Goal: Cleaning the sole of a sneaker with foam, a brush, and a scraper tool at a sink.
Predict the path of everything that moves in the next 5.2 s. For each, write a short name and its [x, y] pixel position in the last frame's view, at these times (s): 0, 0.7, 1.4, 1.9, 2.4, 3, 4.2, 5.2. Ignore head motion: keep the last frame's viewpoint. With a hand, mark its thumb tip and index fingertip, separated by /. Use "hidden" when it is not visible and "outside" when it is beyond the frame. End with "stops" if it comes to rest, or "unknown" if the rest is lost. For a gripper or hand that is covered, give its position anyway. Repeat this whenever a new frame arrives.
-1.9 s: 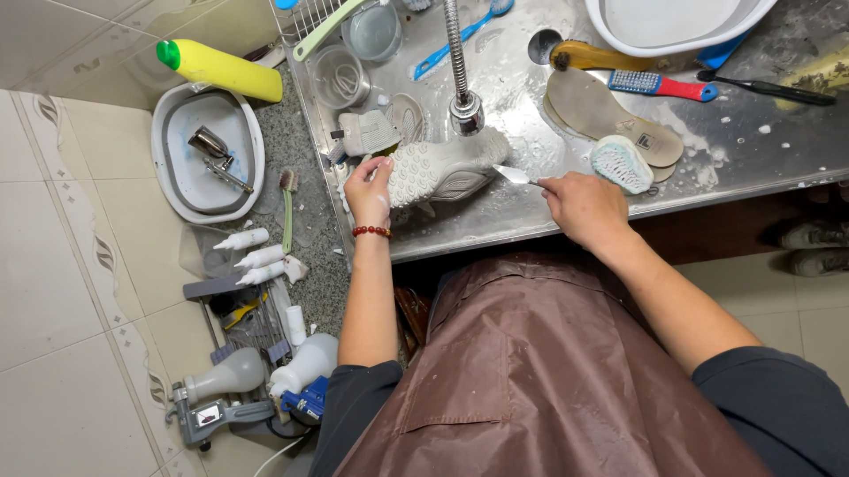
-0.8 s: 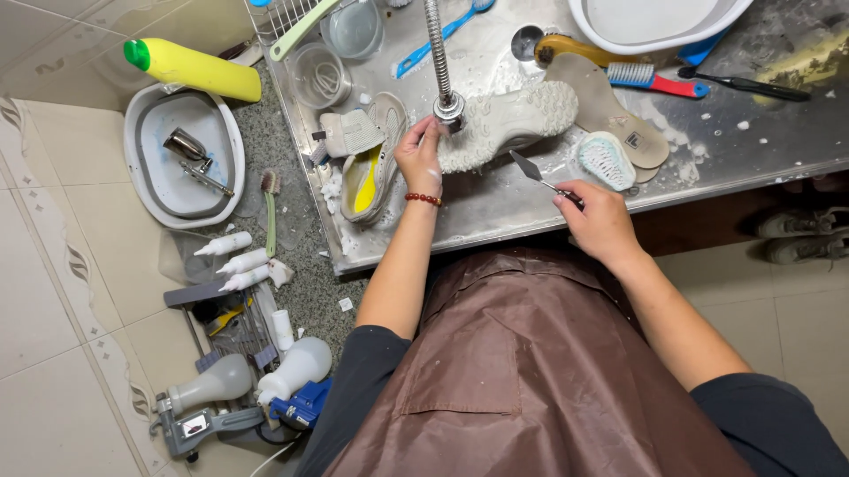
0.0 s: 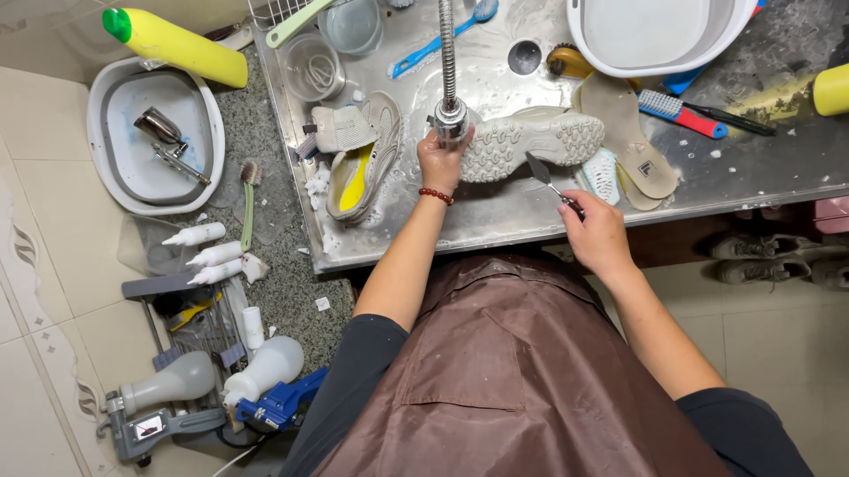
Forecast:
light grey sneaker with knobbly sole: [527, 143] [494, 170] [485, 178] [491, 182] [499, 174] [536, 153] [532, 153] [434, 189]
metal scraper with dark handle: [554, 189] [506, 184] [498, 185] [507, 180] [578, 177] [649, 169] [638, 163] [485, 135]
left hand: [471, 131]/[462, 123] [440, 159]/[442, 155] [441, 164]/[435, 163] [446, 163]/[441, 163] [438, 150]/[438, 147] [462, 145]/[462, 146] [447, 141]/[469, 138] [354, 202]/[378, 177]
right hand: [561, 207]/[565, 194] [524, 204]/[509, 189] [517, 197]/[509, 190] [538, 194]/[541, 196] [560, 183]/[561, 171] [618, 165]/[622, 173] [619, 155]/[617, 139] [497, 155]/[504, 190]

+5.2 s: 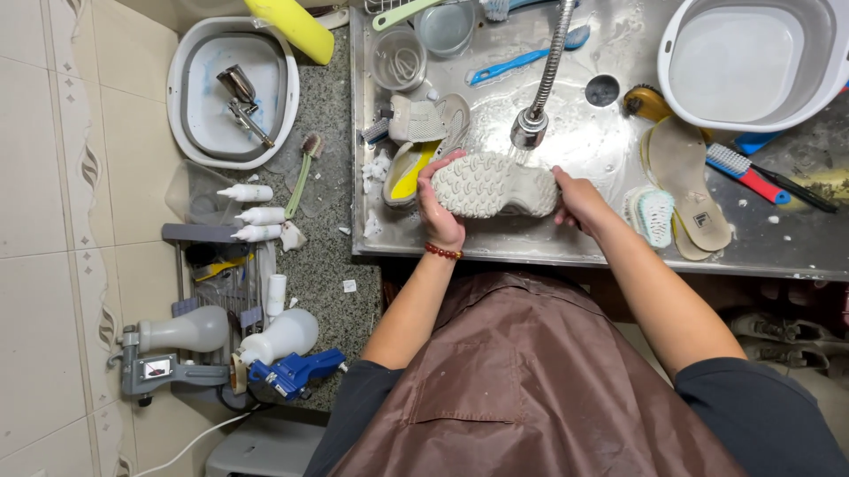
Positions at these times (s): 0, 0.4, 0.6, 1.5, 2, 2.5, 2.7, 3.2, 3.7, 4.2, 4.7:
light grey sneaker with knobbly sole: [494, 187] [479, 200] [479, 196] [508, 201] [532, 209] [531, 219] [529, 220] [533, 218] stops
metal scraper with dark handle: [550, 149] [502, 132] [493, 122] [599, 191] [613, 203] [602, 222] [599, 221] [596, 219] [590, 219] [587, 218] [599, 216]
left hand: [423, 179]/[450, 160] [429, 196]/[461, 174] [437, 193]/[463, 170] [512, 146]/[523, 154] [544, 177]/[556, 189] [533, 192]/[553, 196] stops
right hand: [557, 169]/[556, 205] [509, 148]/[508, 154] [493, 136]/[498, 144] [598, 198]/[594, 198] [615, 214]/[615, 212] [605, 230]/[607, 229] [606, 228]/[607, 228] [604, 230]/[602, 229] [598, 229]/[594, 229] [592, 227]/[590, 231] [607, 226]/[604, 228]

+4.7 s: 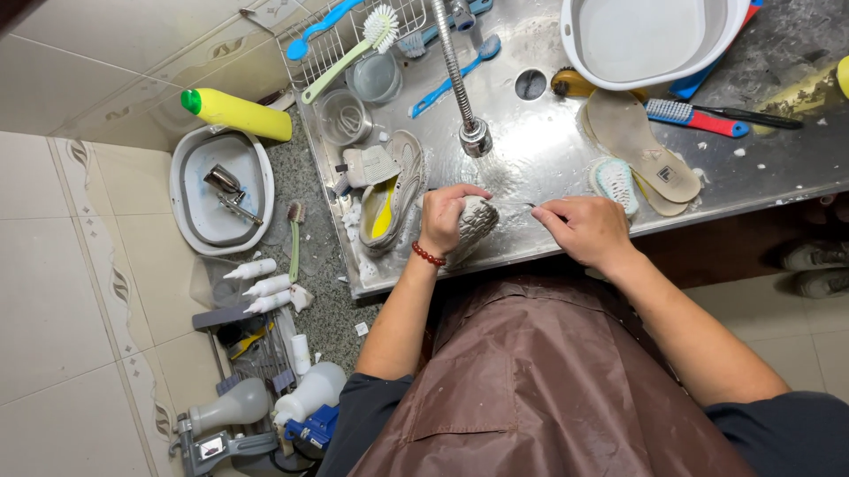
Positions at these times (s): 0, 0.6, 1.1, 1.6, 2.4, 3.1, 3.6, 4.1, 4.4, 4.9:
metal scraper with dark handle: [529, 205] [531, 200] [521, 228] [525, 211] [519, 213] [518, 214] [523, 217] [524, 213] [527, 210] [520, 216]
left hand: [459, 201]/[483, 196] [462, 214]/[487, 206] [464, 231]/[492, 229] [458, 223]/[486, 219] [456, 222]/[481, 215] [455, 220]/[480, 213] [455, 222]/[483, 217] [450, 216]/[477, 208] [457, 211]/[480, 202] [469, 202]/[485, 191]
right hand: [537, 213]/[540, 215] [545, 204]/[556, 203] [537, 224]/[540, 225] [537, 217]/[542, 219] [530, 220]/[543, 228] [529, 223]/[540, 230] [530, 228]/[546, 230] [531, 218]/[536, 221] stops

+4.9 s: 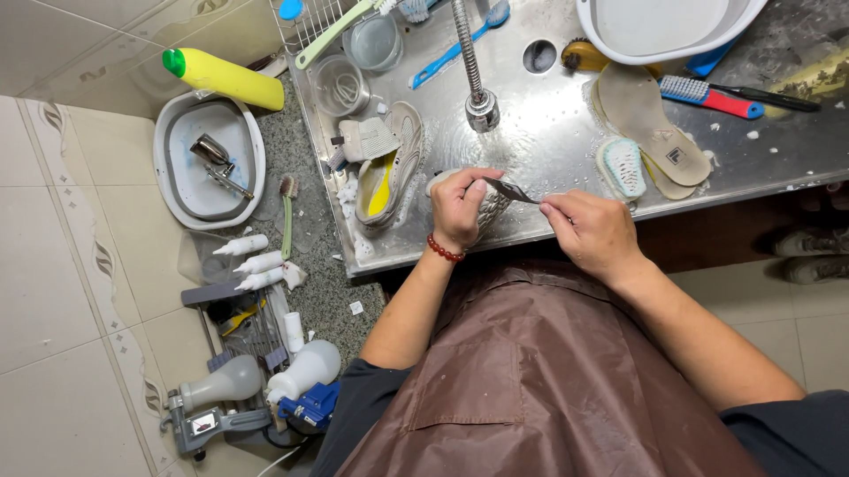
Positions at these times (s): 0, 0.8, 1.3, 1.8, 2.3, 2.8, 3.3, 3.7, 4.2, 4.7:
light grey sneaker with knobbly sole: [483, 207] [481, 207] [481, 207] [482, 208] [484, 205] [483, 209] [464, 190] [473, 183] [468, 178] [441, 189]
metal scraper with dark handle: [532, 201] [530, 200] [530, 200] [530, 201] [533, 199] [549, 171] [542, 180] stops
chrome flexible faucet with spray head: [482, 111] [482, 111] [482, 111] [482, 111] [482, 111] [482, 111] [461, 127] [432, 122] [451, 120] [451, 120]
left hand: [478, 184]/[495, 173] [480, 176]/[493, 173] [480, 176]/[492, 173] [481, 178]/[492, 177] [483, 177]/[492, 176] [472, 176]/[488, 174] [407, 154]/[427, 145] [421, 147]/[439, 136] [416, 153]/[422, 141] [392, 187]/[405, 170]
right hand: [545, 207]/[543, 204] [543, 207]/[543, 203] [543, 207]/[543, 203] [542, 209]/[542, 206] [550, 210]/[548, 202] [565, 190]/[556, 170] [455, 131]/[451, 102] [427, 108]/[422, 95] [491, 105]/[469, 115] [459, 175]/[451, 154]

